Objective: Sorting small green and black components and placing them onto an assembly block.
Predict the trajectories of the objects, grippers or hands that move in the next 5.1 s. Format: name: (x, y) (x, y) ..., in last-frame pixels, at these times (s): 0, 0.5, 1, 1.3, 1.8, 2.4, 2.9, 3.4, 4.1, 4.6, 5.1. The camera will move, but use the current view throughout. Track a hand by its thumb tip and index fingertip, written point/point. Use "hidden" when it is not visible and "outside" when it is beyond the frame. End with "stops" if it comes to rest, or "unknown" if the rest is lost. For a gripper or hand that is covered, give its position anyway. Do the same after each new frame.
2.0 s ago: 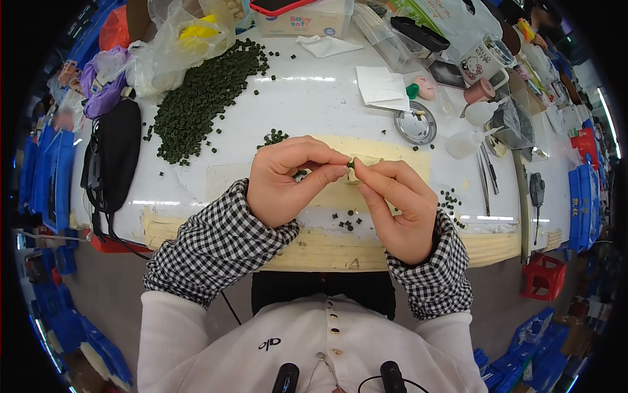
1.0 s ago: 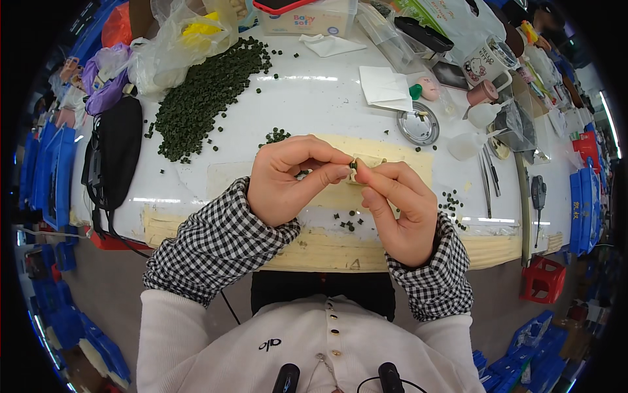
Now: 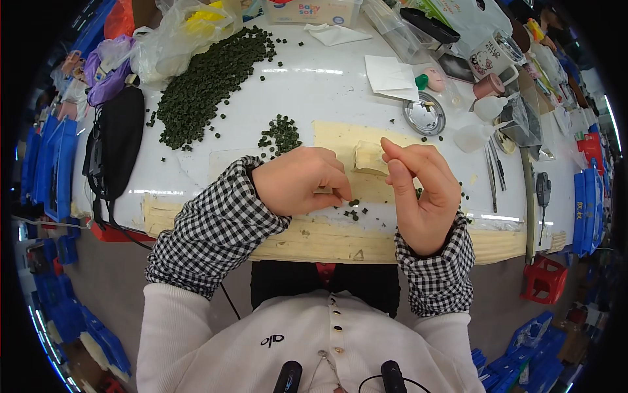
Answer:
small dark green component: hidden hidden hidden hidden hidden (352, 165) (357, 170) (359, 175) (349, 150) stops
left hand: (338, 205)/(343, 201) (306, 190)/(308, 180) (319, 131)/(322, 121) (261, 72)/(274, 65) (340, 159)/(358, 153) (341, 173)/(348, 156) (344, 182)/(350, 166) (342, 185)/(348, 172) (335, 163)/(340, 146) stops
right hand: (391, 164)/(388, 142) (414, 162)/(413, 141) (423, 202)/(426, 195) (417, 201)/(422, 196) (407, 198)/(409, 189) (374, 183)/(363, 159) (365, 181)/(359, 156) (365, 184)/(355, 158) (366, 181)/(358, 138) (367, 180)/(354, 145) (364, 184)/(352, 149)

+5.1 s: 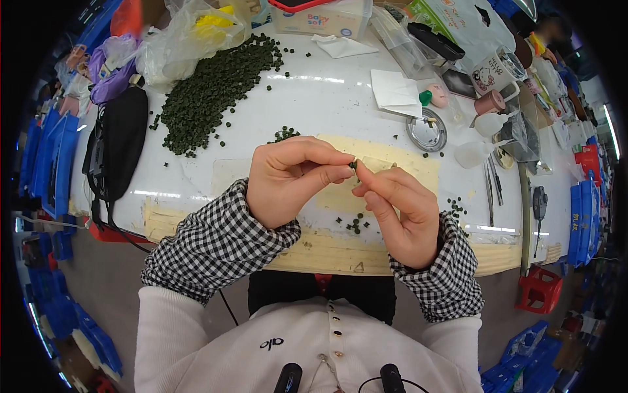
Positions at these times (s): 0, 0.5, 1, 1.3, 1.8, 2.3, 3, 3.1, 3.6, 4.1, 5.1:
small dark green component: (353, 165) (352, 166) (353, 165) (356, 166) (365, 190) (368, 200) (364, 188) (363, 184) (360, 181) (362, 186) (364, 186)
thin needle applicator: hidden hidden hidden hidden (410, 187) (385, 195) (403, 171) (402, 170) (399, 168) stops
left hand: (338, 174)/(349, 161) (338, 174)/(348, 162) (341, 175)/(349, 160) (343, 174)/(351, 161) (351, 197)/(359, 185) (354, 207)/(361, 196) (351, 195)/(360, 184) (351, 193)/(358, 179) (348, 190)/(355, 175) (348, 194)/(357, 183) (346, 194)/(355, 180)
right hand: (367, 198)/(357, 164) (366, 196)/(356, 165) (391, 174)/(391, 150) (397, 167)/(402, 159) (421, 180)/(422, 174) (401, 183)/(394, 184) (411, 161)/(419, 161) (403, 162)/(412, 161) (373, 190)/(377, 176) (372, 195)/(374, 184) (374, 197)/(376, 184)

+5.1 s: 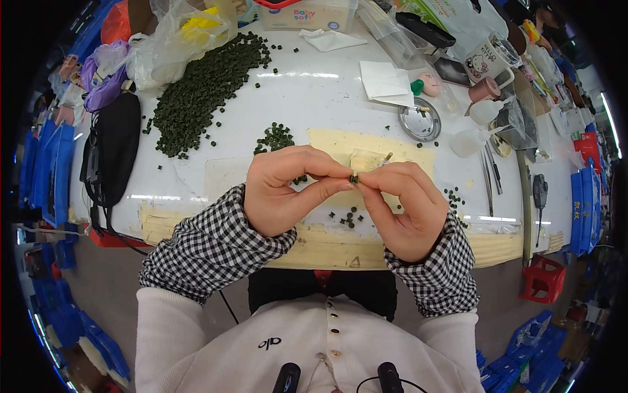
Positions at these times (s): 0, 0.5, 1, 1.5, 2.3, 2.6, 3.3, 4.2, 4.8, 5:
small dark green component: (354, 179) (355, 162) (351, 171) (352, 169) (352, 185) (342, 211) hidden hidden hidden hidden
left hand: (337, 188)/(345, 173) (335, 182)/(352, 158) (334, 188)/(350, 166) (335, 181)/(345, 167) (337, 192)/(339, 180) (330, 212)/(339, 208) (339, 236)/(346, 205) (284, 205)/(285, 197) (277, 203)/(275, 197) (277, 207)/(277, 201)
right hand: (366, 190)/(367, 176) (363, 182)/(360, 160) (366, 185)/(358, 166) (364, 188)/(355, 166) (384, 177)/(380, 158) (407, 161)/(405, 144) (408, 167)/(402, 153) (409, 213)/(406, 202) (413, 211)/(412, 203) (414, 213)/(413, 205)

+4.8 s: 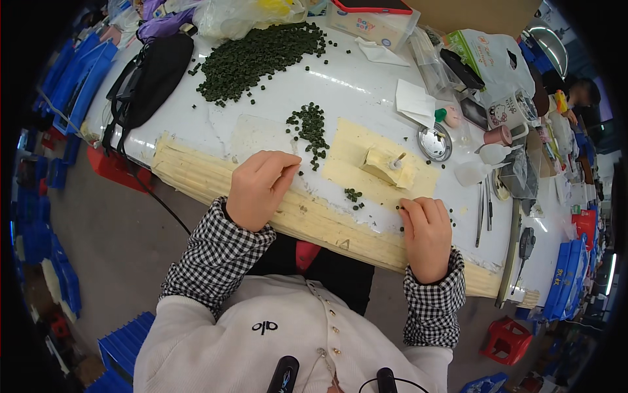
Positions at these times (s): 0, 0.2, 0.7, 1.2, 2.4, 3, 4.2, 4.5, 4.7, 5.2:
small dark green component: hidden hidden hidden (373, 176) (383, 188) (378, 176) (373, 172) (373, 170) (374, 173) (383, 192)
thin needle applicator: (399, 158) (399, 158) (399, 158) (399, 158) (399, 158) (399, 158) (399, 158) (399, 158) (397, 161) (405, 181)
left hand: (292, 168)/(293, 161) (293, 169)/(294, 164) (368, 174)/(383, 162) (362, 176)/(371, 168) (367, 195)/(373, 184) (364, 181)/(369, 170) (358, 177)/(365, 167) (357, 177)/(366, 167) (359, 180)/(367, 168) (369, 195)/(377, 186)
right hand: (407, 216)/(409, 208) (408, 218)/(409, 210) (401, 198)/(401, 181) (392, 196)/(388, 175) (384, 197)/(382, 185) (382, 201)/(380, 169) (380, 200)/(378, 170) (413, 167)/(418, 150) (402, 168)/(407, 160) (422, 181)/(415, 171)

